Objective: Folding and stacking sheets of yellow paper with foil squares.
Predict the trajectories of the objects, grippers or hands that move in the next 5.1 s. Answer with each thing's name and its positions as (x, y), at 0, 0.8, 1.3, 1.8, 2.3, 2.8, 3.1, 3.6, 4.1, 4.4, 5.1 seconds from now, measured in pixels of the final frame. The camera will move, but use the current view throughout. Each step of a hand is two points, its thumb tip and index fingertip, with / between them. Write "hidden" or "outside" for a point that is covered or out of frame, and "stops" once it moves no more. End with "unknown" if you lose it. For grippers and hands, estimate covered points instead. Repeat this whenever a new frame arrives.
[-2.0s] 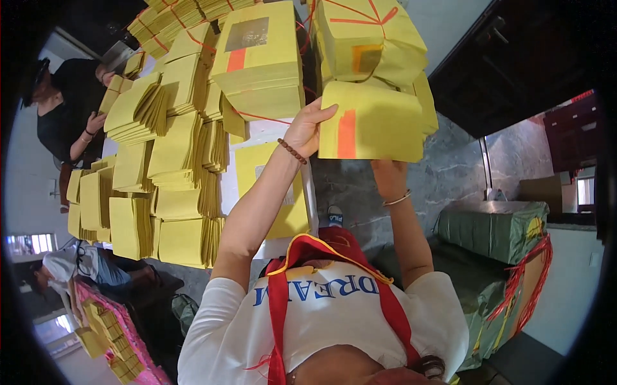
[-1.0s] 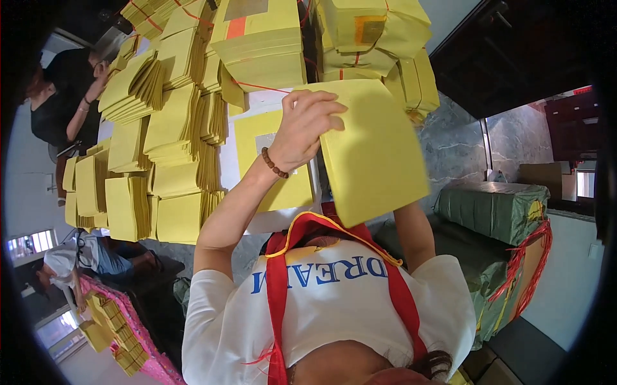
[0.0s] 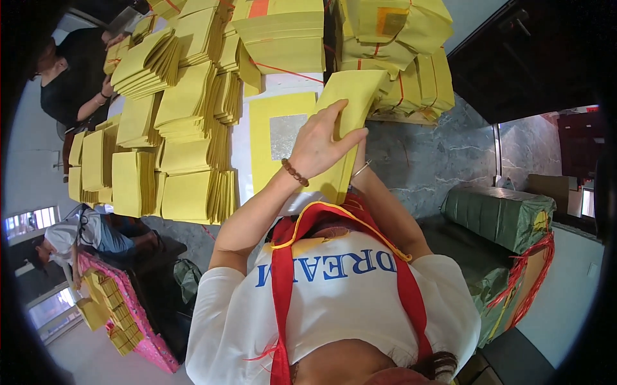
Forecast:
sheaf of yellow paper with orange stripe: (345, 130) (329, 146) (329, 145) (328, 147) (321, 148) (326, 147) (325, 147) (325, 148) (324, 148) (328, 148) (386, 123)
yellow sheet with silver foil square: hidden hidden hidden hidden hidden hidden hidden (288, 151) (293, 149) (297, 148) (217, 101)
left hand: (363, 136)/(340, 103) (332, 151)/(317, 135) (312, 147)/(313, 140) (314, 146)/(317, 147) (276, 148)/(287, 144) (310, 153)/(313, 151) (304, 152)/(306, 152) (268, 154)/(275, 146) (283, 151)/(275, 143) (296, 151)/(287, 134) (231, 128)/(222, 119)

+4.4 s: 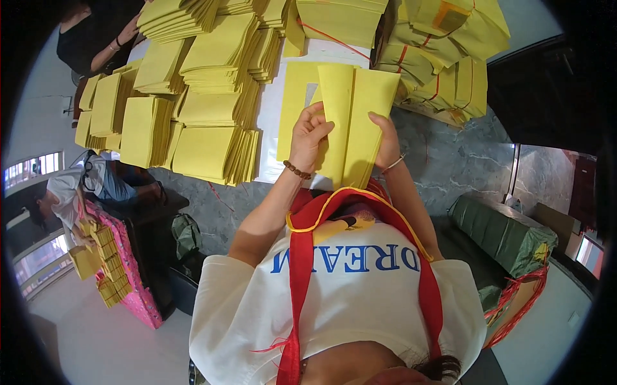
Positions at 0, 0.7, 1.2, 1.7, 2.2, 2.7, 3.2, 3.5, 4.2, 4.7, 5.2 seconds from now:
sheaf of yellow paper with orange stripe: (364, 127) (427, 115) (411, 122) (416, 121) (418, 120) (420, 119) (418, 121) (413, 120) (401, 118) (352, 108) (341, 116)
yellow sheet with silver foil square: (333, 120) (259, 53) (298, 105) (299, 103) (302, 104) (308, 107) (314, 112) (315, 111) (315, 113) (288, 103) (288, 103)
left hand: (331, 123)/(324, 103) (269, 85)/(261, 74) (317, 124)/(325, 120) (307, 146)/(318, 124) (274, 137)/(284, 118) (295, 145)/(302, 125) (318, 156)/(324, 134) (317, 154)/(323, 131) (317, 153)/(319, 127) (368, 134)/(341, 89) (336, 115)/(340, 107)
right hand: (369, 115)/(359, 104) (465, 125)/(456, 107) (449, 129)/(440, 114) (450, 127)/(440, 112) stops

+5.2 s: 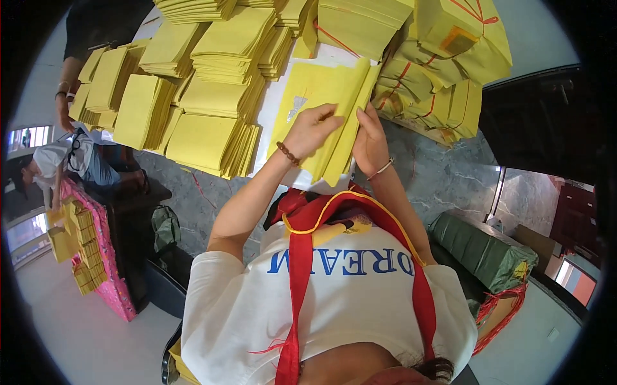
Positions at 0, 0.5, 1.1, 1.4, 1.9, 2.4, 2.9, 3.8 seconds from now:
left hand: (341, 119)/(344, 112) (319, 111)/(327, 113) (317, 110)/(326, 112) (316, 112)/(326, 114) (325, 116)/(331, 118) (327, 121)/(337, 121) (327, 124)/(339, 122) (345, 134)/(349, 133)
right hand: (361, 110)/(354, 94) (374, 111)/(359, 101) (379, 115)/(360, 103) (377, 115)/(355, 104) (370, 118)/(349, 110) (374, 120)/(350, 112) (370, 122)/(351, 114) (381, 123)/(356, 113)

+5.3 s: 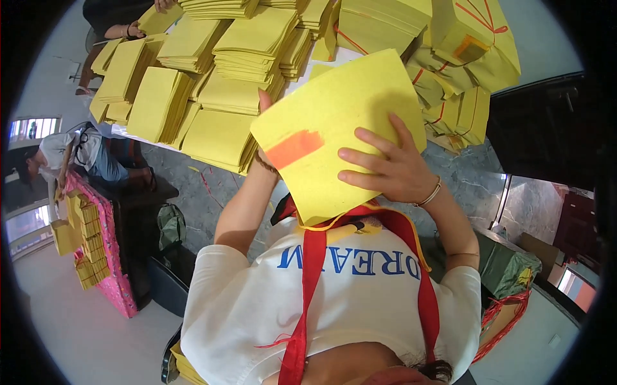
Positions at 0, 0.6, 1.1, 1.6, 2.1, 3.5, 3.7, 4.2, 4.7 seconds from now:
sheaf of yellow paper with orange stripe: (339, 133) (356, 116) (364, 96) (401, 6) outside outside outside stops
left hand: (266, 96)/(311, 88) (305, 100)/(329, 78) (335, 105)/(331, 75) (372, 2)/outside outside outside outside (392, 2)/outside (385, 18)/outside
right hand: (366, 176)/(347, 171) (410, 132)/(394, 116) (383, 131)/(380, 114) (443, 31)/(441, 17) (437, 2)/(430, 0) (438, 21)/(436, 13) (434, 23)/(435, 13) (435, 8)/(435, 9) (457, 18)/(444, 14)

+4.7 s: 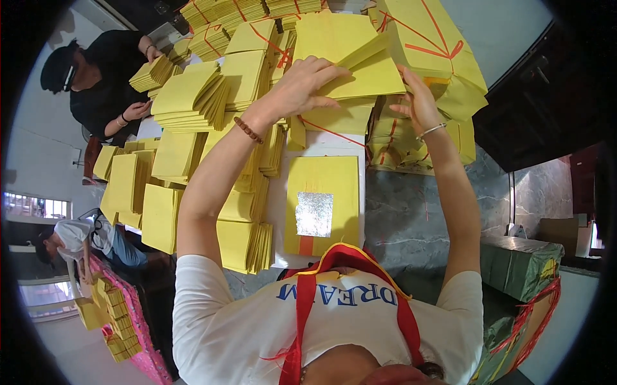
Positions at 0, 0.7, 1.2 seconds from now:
left hand: (338, 106)/(348, 74) (336, 104)/(345, 77) (327, 74)/(328, 67)

